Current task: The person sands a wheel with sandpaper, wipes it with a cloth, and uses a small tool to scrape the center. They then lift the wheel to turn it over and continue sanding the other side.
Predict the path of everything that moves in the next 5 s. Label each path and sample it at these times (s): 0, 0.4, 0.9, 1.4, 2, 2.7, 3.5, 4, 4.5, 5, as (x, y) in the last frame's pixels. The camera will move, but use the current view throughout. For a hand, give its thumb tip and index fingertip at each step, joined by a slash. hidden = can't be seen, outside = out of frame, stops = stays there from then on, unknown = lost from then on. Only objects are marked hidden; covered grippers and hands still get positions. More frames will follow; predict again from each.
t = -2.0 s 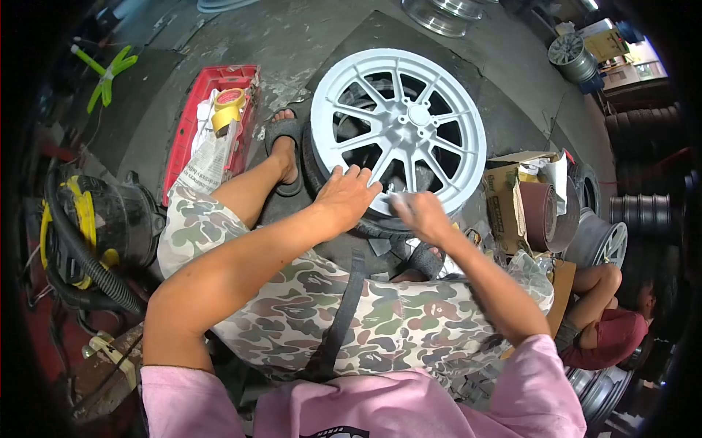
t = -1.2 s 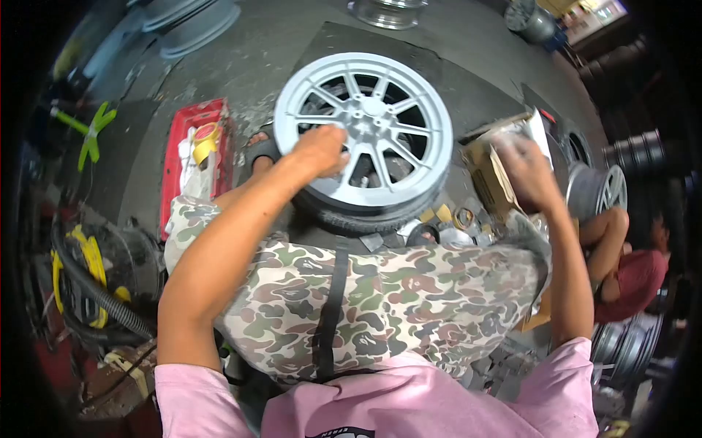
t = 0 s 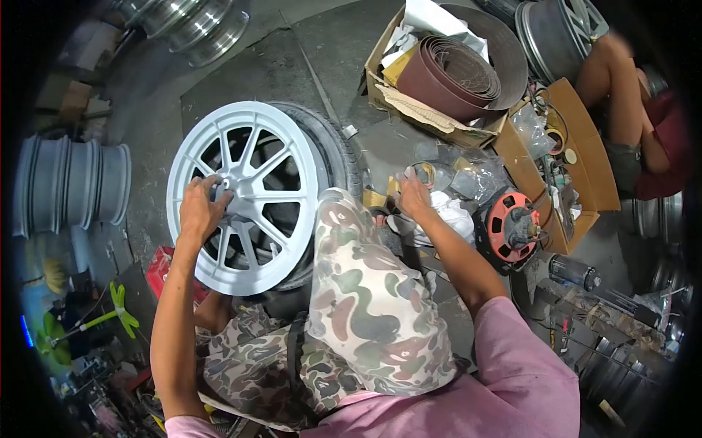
yellow-backed folded sandpaper: (395, 187) (402, 178) (376, 150) (256, 168) (271, 182) (277, 190) (255, 201) (267, 197) (256, 199) (273, 192)
left hand: (228, 195)/(218, 181) (202, 209)/(196, 190) (231, 245)/(218, 211) (201, 242)/(183, 216) (222, 238)/(205, 220) (173, 212)/(176, 209) (182, 220)/(184, 219) (182, 220)/(182, 220) (205, 260)/(199, 257) (219, 258)/(195, 259)
right hand: (392, 193)/(399, 183) (397, 186)/(397, 169) (370, 143)/(366, 130) (221, 159)/(222, 177) (240, 203)/(242, 195) (240, 218)/(248, 204) (251, 213)/(213, 217) (254, 213)/(219, 213) (249, 220)/(216, 218) (249, 212)/(237, 205)

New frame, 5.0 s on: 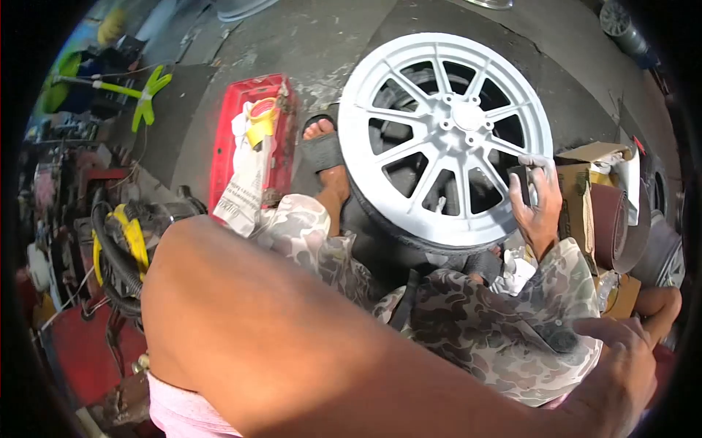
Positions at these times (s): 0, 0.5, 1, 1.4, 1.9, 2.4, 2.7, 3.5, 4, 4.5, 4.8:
yellow-backed folded sandpaper: (520, 184) (522, 178) (485, 157) (486, 156) (475, 146) (487, 157) (484, 153) (480, 146) (486, 157) (478, 151) (476, 147)
left hand: (340, 145)/(322, 124) (423, 372)/(437, 341) (453, 331)/(456, 301) (459, 331)/(464, 283) (460, 325)/(461, 289) (455, 318)/(454, 285) (462, 323)/(461, 292) (463, 325)/(467, 292) (451, 314)/(447, 291) (461, 318)/(458, 294) (455, 316)/(452, 294)
right hand: (507, 180)/(508, 164) (516, 176)/(511, 170) (488, 173)/(473, 142) (483, 171)/(468, 141) (478, 166)/(463, 134) (482, 171)/(469, 141) (479, 169)/(468, 140) (479, 163)/(467, 134) (478, 169)/(470, 141) (479, 166)/(468, 138) (478, 163)/(467, 136)

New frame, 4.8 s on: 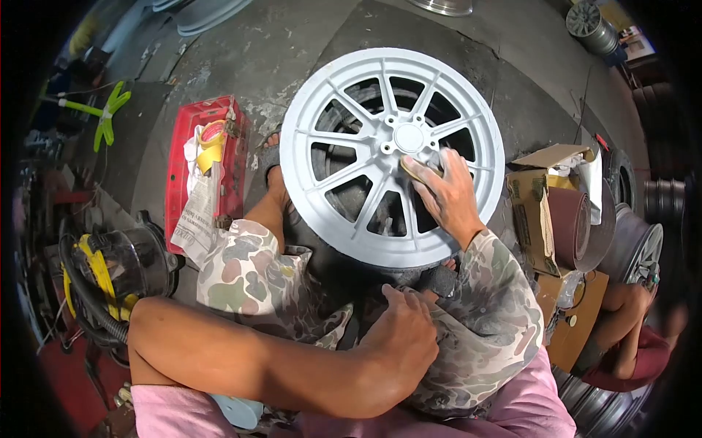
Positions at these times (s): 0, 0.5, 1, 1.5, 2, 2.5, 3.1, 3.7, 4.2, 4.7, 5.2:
yellow-backed folded sandpaper: (419, 170) (422, 167) (433, 185) (424, 169) (414, 185) (400, 172) (411, 184) (400, 177) (397, 177) (404, 177) (465, 172)
left hand: (399, 342)/(396, 321) (400, 343)/(399, 319) (399, 344)/(403, 313) (388, 351)/(387, 326) (390, 368)/(393, 334) (392, 361)/(390, 332) (394, 341)/(401, 313) (394, 339)/(413, 309) (385, 332)/(391, 301) (373, 278)/(380, 263) (377, 201)/(402, 154)
right hand: (421, 184)/(409, 159) (420, 185)/(408, 159) (429, 196)/(418, 173) (423, 186)/(407, 159) (431, 192)/(412, 174) (419, 183)/(410, 171) (425, 195)/(418, 179) (416, 190)/(414, 177) (416, 190)/(409, 173) (419, 189)/(415, 172) (468, 172)/(467, 170)

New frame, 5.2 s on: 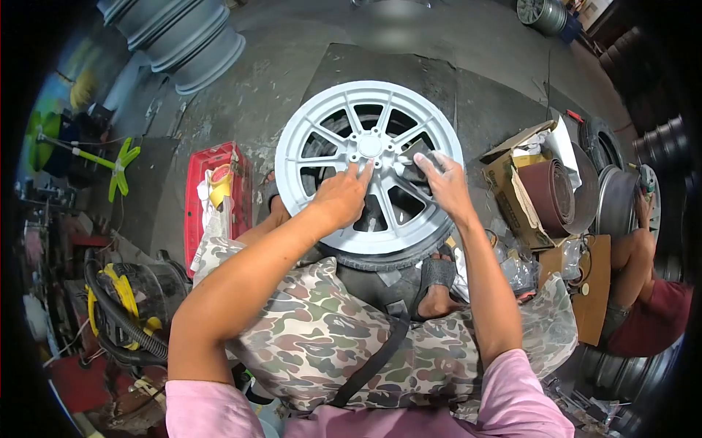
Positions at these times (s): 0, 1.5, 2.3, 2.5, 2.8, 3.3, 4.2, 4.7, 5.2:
yellow-backed folded sandpaper: (417, 160) (390, 178) (378, 172) (393, 181) (391, 178) (383, 173) (384, 178) stops
left hand: (354, 200)/(367, 159) (296, 135)/(282, 141) stops
right hand: (415, 157)/(422, 160) (389, 191)/(373, 165) (386, 189)/(367, 161) (395, 194)/(375, 166) (394, 190)/(373, 164) (392, 192)/(372, 162) (397, 189)/(375, 163) stops

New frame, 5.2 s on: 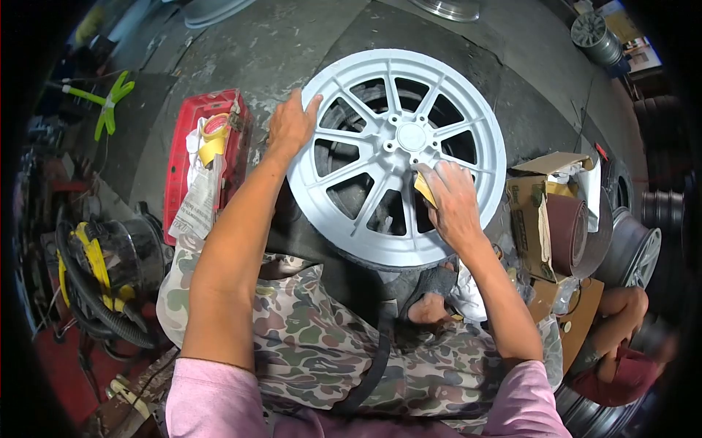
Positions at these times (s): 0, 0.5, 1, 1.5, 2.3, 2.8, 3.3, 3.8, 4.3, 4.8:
yellow-backed folded sandpaper: (423, 186) (419, 179) (420, 188) (420, 190) (427, 198) (420, 199) (407, 178) (421, 198) (427, 200) (407, 180)
right hand: (432, 198)/(420, 165) (427, 194)/(416, 160) (440, 193)/(412, 167) (432, 191)/(413, 167) (440, 203)/(425, 182) (434, 202)/(424, 184) (424, 184)/(419, 169) (434, 201)/(422, 184) (439, 200)/(424, 182) (428, 184)/(402, 157)

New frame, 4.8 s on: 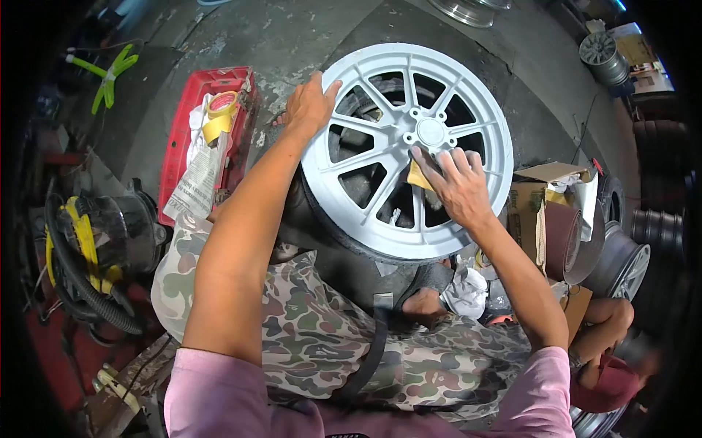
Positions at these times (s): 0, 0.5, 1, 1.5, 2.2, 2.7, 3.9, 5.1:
yellow-backed folded sandpaper: (421, 173) (424, 179) (426, 182) (438, 190) (421, 175) (543, 229) (440, 163) (440, 165)
left hand: (339, 83)/(316, 78) (339, 84)/(316, 80) (339, 84)/(317, 81) (339, 85)/(320, 83) (339, 83)/(320, 81) (377, 118)/(379, 95) (415, 191)/(417, 157) (401, 197)/(412, 161)
right hand: (441, 179)/(419, 150) (442, 184)/(425, 153) (440, 187)/(429, 164) (452, 195)/(439, 172) (436, 185)/(433, 171) (533, 239)/(545, 218) (445, 186)/(439, 159) (438, 186)/(438, 165)

